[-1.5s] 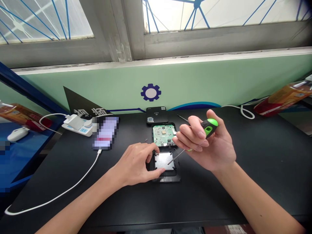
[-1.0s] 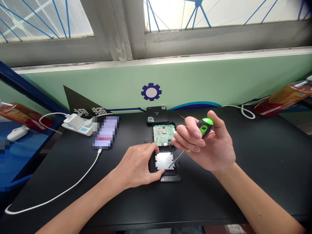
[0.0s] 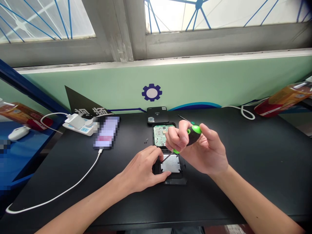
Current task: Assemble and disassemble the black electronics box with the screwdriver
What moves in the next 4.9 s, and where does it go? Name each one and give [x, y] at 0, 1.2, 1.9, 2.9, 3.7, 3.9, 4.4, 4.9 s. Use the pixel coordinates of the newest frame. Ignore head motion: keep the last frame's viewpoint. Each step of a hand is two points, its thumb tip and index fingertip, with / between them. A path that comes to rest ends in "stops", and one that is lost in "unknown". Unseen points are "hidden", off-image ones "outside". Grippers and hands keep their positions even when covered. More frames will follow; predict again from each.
large green and black screwdriver: [187, 140] [183, 146] [180, 145] [180, 144] [182, 144] stops
left hand: [167, 172]/[160, 164] [169, 173]/[167, 162] [169, 173]/[167, 162] [169, 172]/[164, 164] [169, 172]/[167, 162] stops
right hand: [202, 120]/[189, 146] [198, 126]/[172, 152] [200, 129]/[170, 151] [194, 122]/[172, 144] [192, 121]/[176, 152] stops

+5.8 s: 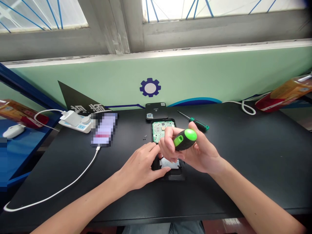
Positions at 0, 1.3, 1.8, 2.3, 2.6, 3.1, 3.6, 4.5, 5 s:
right hand: [194, 116]/[175, 152] [192, 118]/[174, 154] [191, 118]/[174, 154] [192, 118]/[175, 153] [194, 117]/[177, 156] [208, 120]/[176, 144] [210, 120]/[177, 146] [202, 114]/[187, 160] [205, 121]/[180, 148]

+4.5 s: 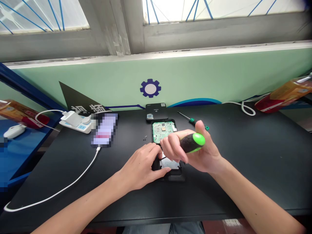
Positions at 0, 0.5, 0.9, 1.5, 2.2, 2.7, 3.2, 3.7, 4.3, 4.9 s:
large green and black screwdriver: [186, 145] [185, 145] [185, 142] [184, 140] [184, 140] [188, 143] [193, 136] [198, 130] [201, 128] [201, 128]
left hand: [168, 169]/[167, 157] [168, 169]/[165, 160] [168, 169]/[168, 156] [164, 161]/[162, 160] [164, 161]/[164, 160] [164, 162]/[164, 161] [163, 160]/[160, 160] [162, 158]/[156, 162] [157, 153]/[154, 162] [148, 138]/[150, 139]
right hand: [202, 115]/[187, 160] [204, 122]/[180, 149] [214, 116]/[180, 149] [211, 117]/[179, 143] [204, 118]/[181, 147] [205, 111]/[191, 159] [210, 104]/[199, 151] [215, 99]/[206, 141] [213, 100]/[209, 137] [210, 101]/[209, 137]

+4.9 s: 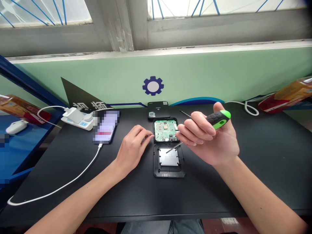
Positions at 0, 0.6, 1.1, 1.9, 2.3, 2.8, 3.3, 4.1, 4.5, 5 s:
large green and black screwdriver: [208, 125] [207, 125] [207, 126] [203, 128] [201, 133] [200, 133] [201, 129] [210, 134] [207, 148] [201, 149]
notched silver metal plate: [169, 157] [169, 157] [169, 157] [169, 157] [169, 157] [170, 156] [170, 155] [172, 158] [173, 156] [170, 142]
left hand: [151, 136]/[152, 136] [145, 133]/[151, 130] [143, 135]/[147, 137] [157, 141]/[154, 143] [167, 166]/[167, 154] [165, 165]/[166, 152] [166, 163]/[166, 151] [169, 164]/[163, 153] [170, 164]/[160, 151] [168, 157]/[157, 139]
right hand: [219, 97]/[215, 134] [217, 97]/[216, 134] [216, 98]/[215, 135] [220, 97]/[213, 139] [219, 103]/[208, 148] [219, 103]/[207, 146] [226, 97]/[209, 139] [192, 109]/[188, 123] [175, 138]/[185, 144] [177, 142]/[181, 145]

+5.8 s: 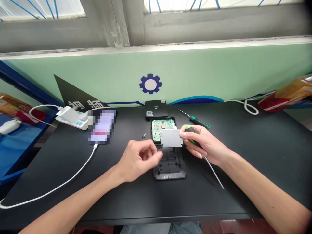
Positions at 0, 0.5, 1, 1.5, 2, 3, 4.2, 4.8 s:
notched silver metal plate: [172, 138] [172, 136] [167, 140] [168, 139] [168, 140] [169, 143] [168, 143] [165, 147]
left hand: [162, 155]/[155, 160] [167, 177]/[160, 167] [158, 140]/[164, 145] [159, 142]/[165, 138] [160, 143]/[166, 137] [159, 143]/[167, 139] [165, 156]/[165, 135] [168, 163]/[166, 138]
right hand: [178, 134]/[184, 139] [178, 134]/[185, 139] [175, 137]/[178, 140] [176, 137]/[178, 139] [177, 137]/[179, 142] [179, 140]/[180, 142] [177, 141]/[178, 143] [175, 146]/[175, 146]

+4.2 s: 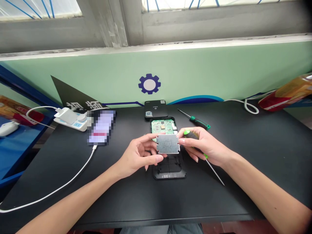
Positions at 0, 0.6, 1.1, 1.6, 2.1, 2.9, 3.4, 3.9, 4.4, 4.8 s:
large green and black screwdriver: [199, 148] [196, 152] [196, 153] [196, 155] [197, 155] [195, 158] [197, 154] [197, 154] [195, 156] [195, 157]
notched silver metal plate: [168, 144] [164, 149] [164, 150] [161, 150] [160, 156] [161, 159] [164, 151] [164, 153] [161, 151] [161, 155]
left hand: [164, 158]/[165, 136] [168, 165]/[165, 139] [168, 166]/[165, 140] [166, 166]/[164, 140] [166, 167]/[167, 144] [168, 169]/[170, 146] [167, 167]/[165, 138] [165, 161]/[166, 143] [169, 163]/[165, 141] [171, 172]/[166, 145]
right hand: [177, 142]/[178, 144] [174, 147]/[175, 147] [174, 150]/[175, 149] [172, 149]/[169, 149] [173, 148]/[170, 151] [172, 157]/[172, 156] [174, 150]/[175, 150] [174, 151]/[176, 149] [174, 153]/[166, 145] [171, 150]/[169, 150]

